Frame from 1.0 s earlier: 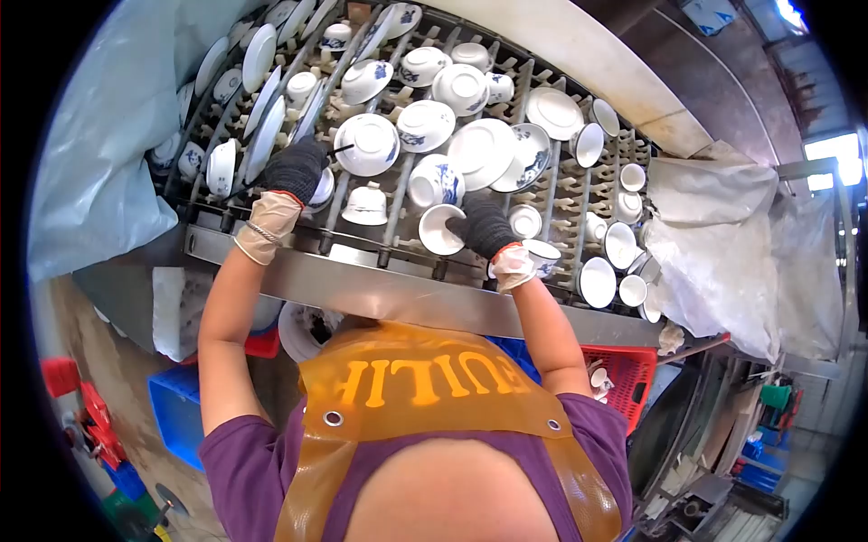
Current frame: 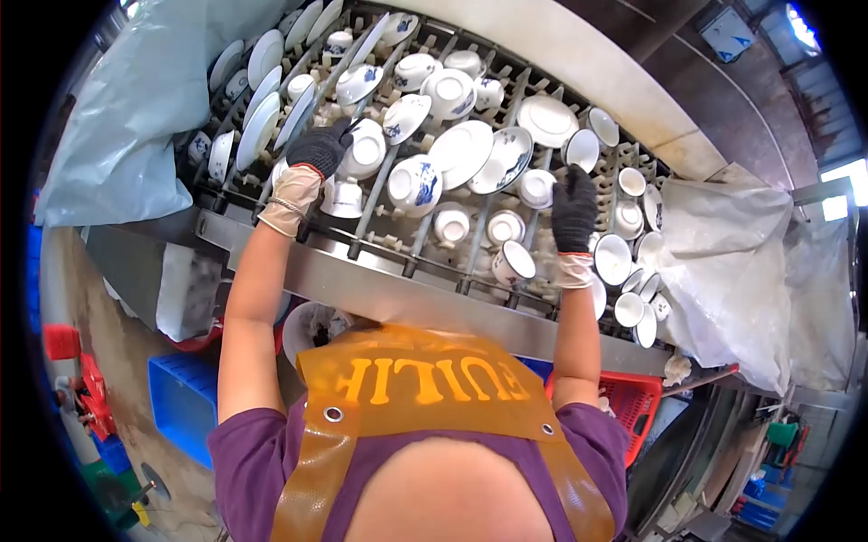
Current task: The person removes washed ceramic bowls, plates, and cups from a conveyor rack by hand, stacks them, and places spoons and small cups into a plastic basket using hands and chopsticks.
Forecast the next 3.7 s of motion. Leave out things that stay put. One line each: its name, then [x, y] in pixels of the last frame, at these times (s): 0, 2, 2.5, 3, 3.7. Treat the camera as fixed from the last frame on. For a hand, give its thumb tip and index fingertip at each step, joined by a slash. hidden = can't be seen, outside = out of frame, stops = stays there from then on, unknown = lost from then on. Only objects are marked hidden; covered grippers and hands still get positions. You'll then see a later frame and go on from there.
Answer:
blue-patterned cup: [513, 263] [513, 263] [516, 264] [535, 244] [564, 213]
blue-patterned bowl: [582, 150] [583, 159] [580, 175] stops
left hand: [347, 138]/[345, 120] [286, 320]/[272, 315] [518, 287]/[518, 278] [548, 187]/[546, 179] [547, 187]/[540, 163]
right hand: [559, 184]/[570, 170] [571, 196]/[583, 169] [592, 149]/[597, 140] [560, 109]/[570, 88] [594, 127]/[602, 111]

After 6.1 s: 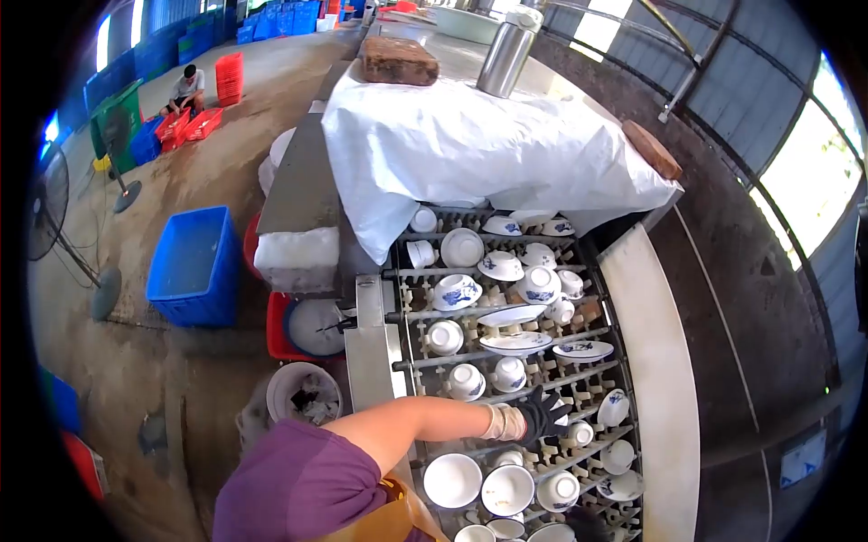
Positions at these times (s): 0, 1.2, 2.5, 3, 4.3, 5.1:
blue-patterned bowl: [553, 413] [550, 421] [550, 421] [557, 440] [554, 413] [554, 413]
blue-rimmed bowl: [507, 491] [525, 477] [544, 530] stops
white ceramic cup: hidden [518, 510] [474, 485] [540, 467] stops
left hand: [532, 448]/[566, 430] [507, 500]/[516, 490] [451, 494]/[466, 486] [584, 429]/[593, 423] [577, 459]/[573, 444] [576, 459]/[576, 444]
right hand: [579, 513]/[582, 506] outside outside outside outside/[649, 539] outside

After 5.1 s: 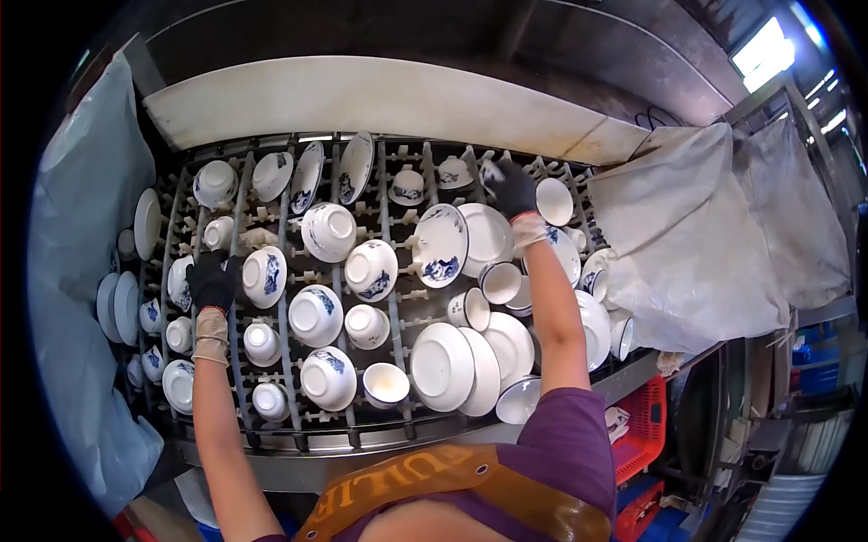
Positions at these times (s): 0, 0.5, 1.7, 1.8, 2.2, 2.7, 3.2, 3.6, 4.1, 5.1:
small patterned bowl: [494, 175] [508, 186] [508, 186] [508, 186] hidden hidden hidden hidden hidden hidden
small white bowl: [553, 202] [550, 179] [536, 178] [536, 178] hidden hidden hidden hidden hidden hidden
blue-patterned plate: [486, 240] [486, 240] [479, 238] [492, 230] [481, 213] stops
blue-rimmed cup: [500, 282] [500, 282] [500, 282] [500, 282] [500, 282] [503, 266] [504, 232] stops
blue-rimmed cup: [469, 310] [469, 310] [469, 310] [469, 310] [469, 310] [469, 310] [461, 299] [468, 292] stops
blue-rimmed cup: hidden [520, 293] [520, 293] [520, 293] [520, 293] [520, 293] [521, 294] [521, 294] [508, 264] [508, 264]
white ceramic plate: [442, 366] [442, 366] [442, 366] [442, 366] [442, 366] [442, 366] [442, 366] [441, 373] [411, 339] [398, 343]
blue-patterned plate: [507, 350] [507, 350] [507, 350] [507, 350] [507, 350] [507, 350] [507, 350] [507, 350] [504, 342] [485, 218]
left hand: [234, 259]/[221, 255] [231, 260]/[221, 255] [230, 259]/[218, 256] [231, 259]/[218, 257] [234, 264]/[213, 252] [393, 403]/[382, 382] [435, 364]/[453, 337] [427, 374]/[453, 335] [425, 345]/[403, 335] [434, 429]/[414, 420]
right hand: [486, 182]/[496, 162] [548, 181]/[556, 162] [487, 242]/[496, 215] [500, 229]/[503, 199] [499, 237]/[488, 227] [506, 260]/[493, 243] [478, 291]/[464, 274] [528, 294]/[520, 277] [511, 352]/[501, 302] [511, 381]/[488, 382]

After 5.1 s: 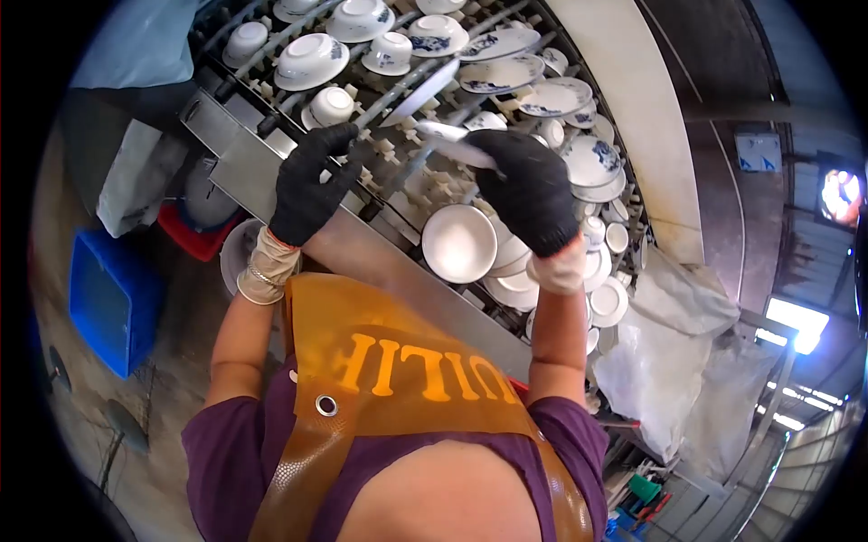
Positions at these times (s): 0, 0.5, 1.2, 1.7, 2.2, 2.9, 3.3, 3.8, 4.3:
blue-patterned plate: [454, 144] [448, 122] stops
blue-rimmed bowl: [458, 244] [447, 238] [442, 190] stops
blue-patterned plate: hidden [535, 235] [514, 235] [498, 216] [507, 204] stops
pair of patterned plates: hidden hidden [514, 286] [514, 286] [545, 281] [595, 265] [560, 204] stops
blue-rimmed cup: hidden hidden hidden hidden hidden hidden [582, 250] [652, 217] [617, 192]
left hand: [352, 166]/[352, 129] [370, 180]/[371, 152] [403, 212]/[406, 196] [419, 225]/[426, 207] [439, 237]/[443, 221] [459, 251]/[460, 236] [461, 264]/[471, 254] [531, 282]/[539, 240] [552, 287]/[564, 253]
right hand: [487, 169]/[471, 141] [464, 227]/[468, 211] [521, 239]/[558, 220] [538, 242]/[524, 228] [556, 286]/[591, 260] [634, 292]/[630, 282] [597, 225]/[611, 203] [650, 226]/[658, 223] [634, 203]/[640, 197]

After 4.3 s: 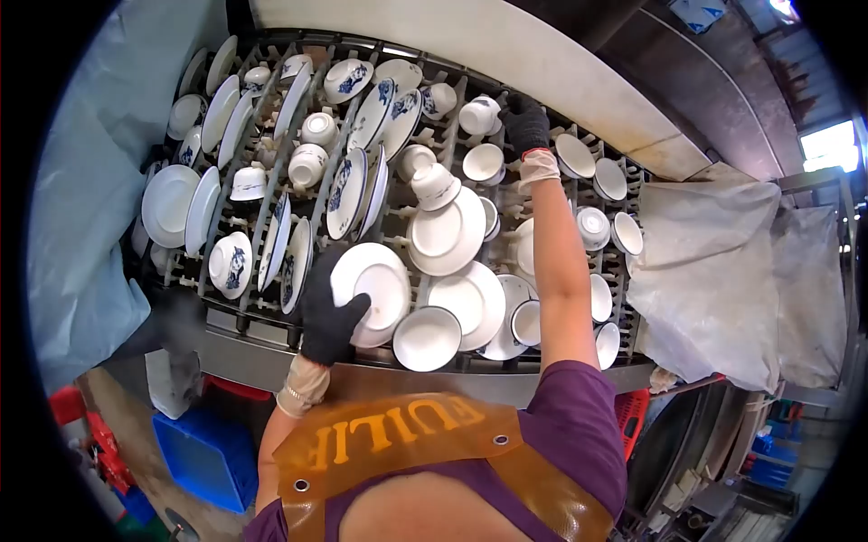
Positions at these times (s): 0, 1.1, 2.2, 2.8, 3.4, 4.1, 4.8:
white ceramic plate: [370, 291] [323, 269] [332, 289] stops
blue-patterned cup: [434, 186] [400, 219] [403, 248] stops
blue-rimmed bowl: [427, 339] [427, 339] [373, 291] [378, 309] stops
white ceramic plate: [468, 304] [468, 304] [468, 304] [476, 323] [465, 304] [451, 282] [451, 282]
blue-rimmed cup: [529, 322] [529, 322] [529, 322] [529, 322] [515, 295] [500, 334] [508, 313]
blue-patterned plate: [506, 320] [506, 320] [506, 320] [517, 302] [517, 259] stops
blue-patterned plate: hidden [552, 256] [552, 256] [552, 256] [550, 264] [554, 276] [554, 276]
left hand: [358, 300]/[342, 252] [338, 322]/[344, 290] [418, 318]/[418, 288] [473, 325]/[475, 287] [485, 315]/[495, 293] [504, 322]/[509, 312] [514, 336]/[501, 302]
right hand: [494, 112]/[502, 99] [415, 235]/[420, 181] [484, 255]/[476, 241] [527, 274]/[530, 258] [562, 272]/[592, 245] [575, 252]/[574, 234] [581, 146]/[580, 139]

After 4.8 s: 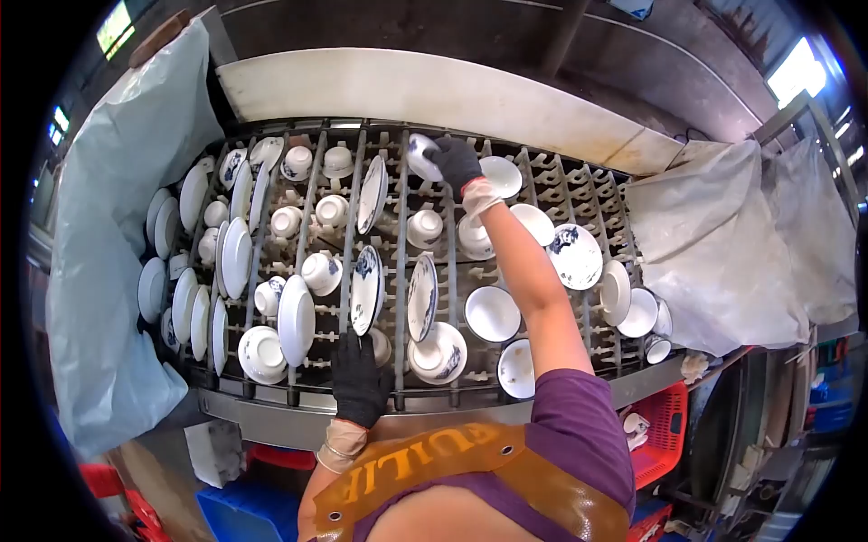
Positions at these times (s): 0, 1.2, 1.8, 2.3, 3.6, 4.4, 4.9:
stained white bowl: [518, 369] [518, 369] [518, 369] [535, 348] stops
white ceramic bowl: [637, 312] [637, 312] [637, 312] [637, 312] [640, 304] [606, 300] [606, 300]
white ceramic bowl: hidden [662, 308] [662, 308] [662, 308] [662, 308] [662, 308] [658, 283]
small white cup: [658, 350] [658, 350] [658, 350] [658, 350] [658, 350] [636, 349] [634, 350]
left hand: [388, 370]/[364, 336] [423, 372]/[423, 358] [441, 371]/[439, 361] [452, 370]/[447, 361] [469, 366]/[464, 354] [472, 362]/[464, 353] [490, 361]/[479, 354]
right hand: [426, 152]/[430, 147] [503, 263]/[503, 252] [522, 355]/[521, 338] [579, 257]/[584, 240] [626, 318]/[636, 298] [648, 341]/[658, 319] [660, 288]/[658, 279]

